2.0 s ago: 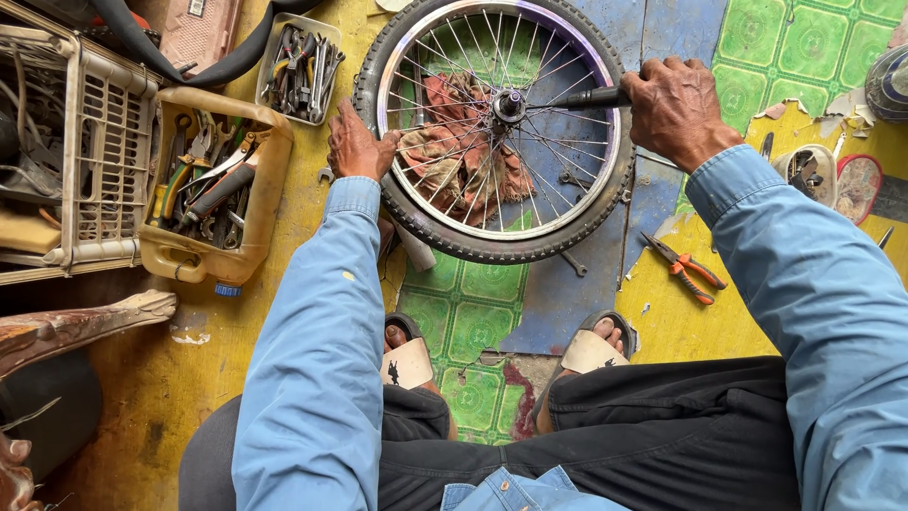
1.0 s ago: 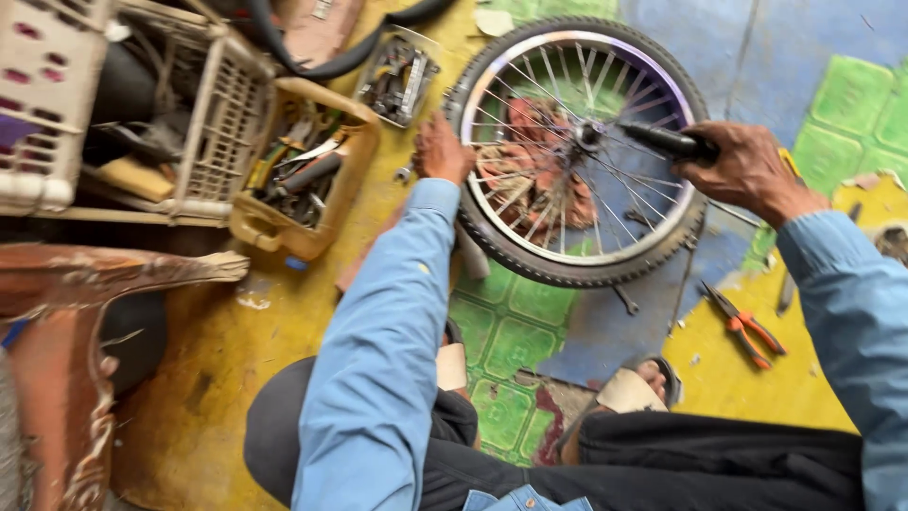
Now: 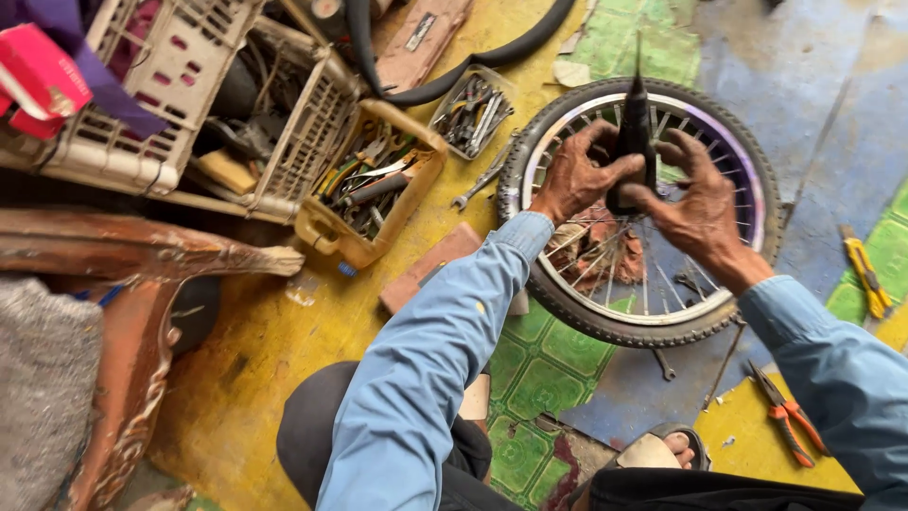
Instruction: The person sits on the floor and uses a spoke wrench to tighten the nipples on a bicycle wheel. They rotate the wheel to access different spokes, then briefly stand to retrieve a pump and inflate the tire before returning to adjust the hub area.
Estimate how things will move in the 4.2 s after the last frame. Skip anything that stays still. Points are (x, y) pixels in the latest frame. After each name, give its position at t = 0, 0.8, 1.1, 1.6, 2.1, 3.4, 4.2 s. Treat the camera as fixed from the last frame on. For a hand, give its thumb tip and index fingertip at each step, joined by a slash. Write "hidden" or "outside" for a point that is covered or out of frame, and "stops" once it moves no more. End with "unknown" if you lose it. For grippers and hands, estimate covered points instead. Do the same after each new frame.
bicycle wheel with purple rim: (638, 213) (638, 213) (638, 213) (638, 213) (635, 211) (633, 213) (739, 152)
black oil bottle with nozzle: (633, 150) (301, 283) (294, 269) (291, 270) (295, 274) (315, 272) (315, 272)
left hand: (638, 165)/(625, 143) (317, 273)/(293, 270) (309, 262)/(285, 265) (306, 269)/(275, 268) (311, 265)/(283, 272) (509, 206)/(500, 197) (762, 107)/(731, 42)
right hand: (635, 189)/(667, 136) (677, 186)/(698, 162) (677, 191)/(701, 163) (659, 214)/(674, 163) (621, 219)/(662, 181) (610, 230)/(660, 207) (688, 185)/(714, 174)

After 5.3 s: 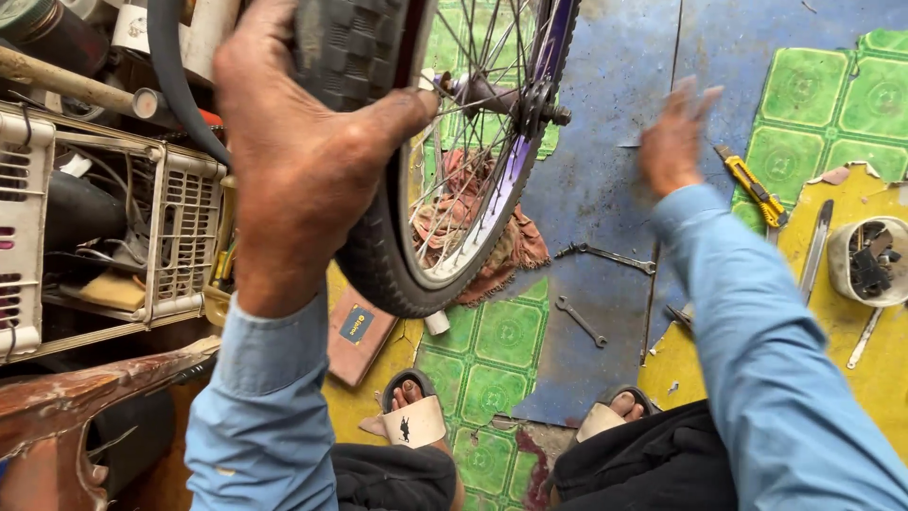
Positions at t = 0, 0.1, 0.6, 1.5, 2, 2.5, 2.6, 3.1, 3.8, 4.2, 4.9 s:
bicycle wheel with purple rim: (461, 114) (479, 111) (503, 124) (499, 134) (500, 138) (497, 139) (495, 139) (496, 138) (491, 145) (477, 149) (465, 131)
left hand: (426, 93)/(388, 13) (453, 89)/(416, 11) (481, 95)/(448, 46) (491, 113)/(459, 61) (489, 114)/(456, 73) (489, 113)/(454, 61) (488, 111)/(453, 62) (488, 113)/(454, 60) (477, 105)/(451, 108) (457, 119)/(436, 89) (415, 114)/(401, 53)
right hand: (628, 120)/(655, 79) (647, 126)/(658, 113) (542, 127)/(555, 107) (534, 136)/(556, 105) (529, 127)/(546, 104) (535, 117)/(549, 113) (534, 118)/(547, 110) (534, 120)/(551, 104) (547, 118)/(556, 104) (701, 173)/(721, 167) (739, 241)/(768, 238)

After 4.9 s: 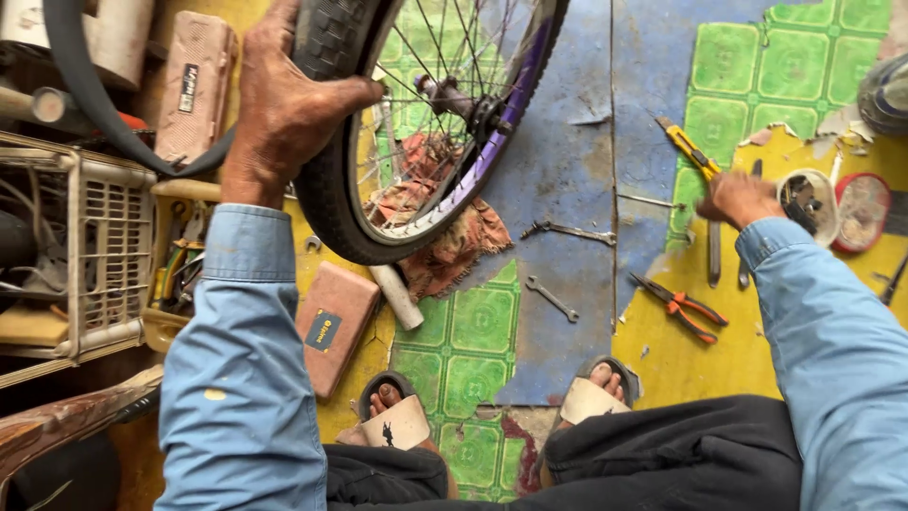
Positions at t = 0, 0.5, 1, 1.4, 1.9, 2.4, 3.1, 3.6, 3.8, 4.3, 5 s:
bicycle wheel with purple rim: (428, 99) (441, 103) (471, 75) (496, 46) (503, 81) (510, 114) (456, 105) (436, 102) (442, 101) (455, 98) (468, 117)
orange-handled pliers: (677, 302) (677, 302) (677, 302) (677, 302) (677, 302) (677, 302) (677, 302) (677, 302) (675, 305) (655, 249) (577, 174)
thin metal rod: (650, 200) (648, 200) (668, 168) hidden hidden hidden hidden hidden hidden hidden hidden
left hand: (372, 88)/(351, 22) (399, 90)/(376, 51) (446, 80)/outside (483, 57)/outside (527, 72)/(502, 33) (510, 59)/outside (438, 70)/(408, 26) (377, 91)/(364, 67) (381, 75)/(348, 50) (419, 81)/outside (469, 88)/(431, 17)
right hand: (686, 206)/(710, 201) (671, 206)/(669, 192) (668, 150)/(669, 142) outside outside outside (476, 341)/(458, 322) (708, 290)/(713, 270) (666, 336)/(687, 292) (642, 261)/(653, 243) (574, 182)/(578, 165)

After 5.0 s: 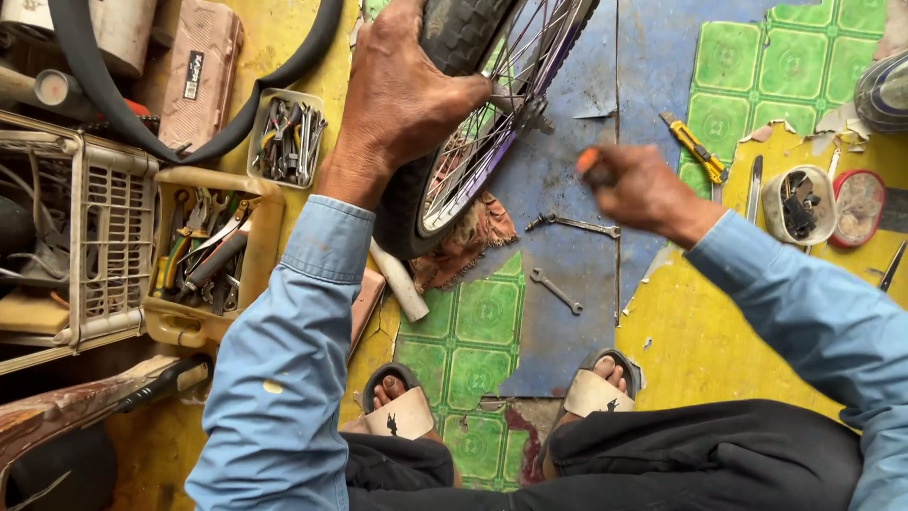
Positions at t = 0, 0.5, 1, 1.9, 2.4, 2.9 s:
orange-handled pliers: (587, 163) (603, 159) (615, 141) (630, 130) (608, 148) (591, 171)
left hand: (487, 73)/(452, 1) (502, 85)/(473, 11) (502, 83)/(464, 16) (503, 85)/(465, 17) (494, 83)/(459, 16) (487, 85)/(463, 11)
right hand: (582, 173)/(586, 157) (609, 165)/(606, 155) (608, 158)/(608, 152) (621, 149)/(619, 140) (608, 155)/(612, 155) (596, 172)/(595, 161)

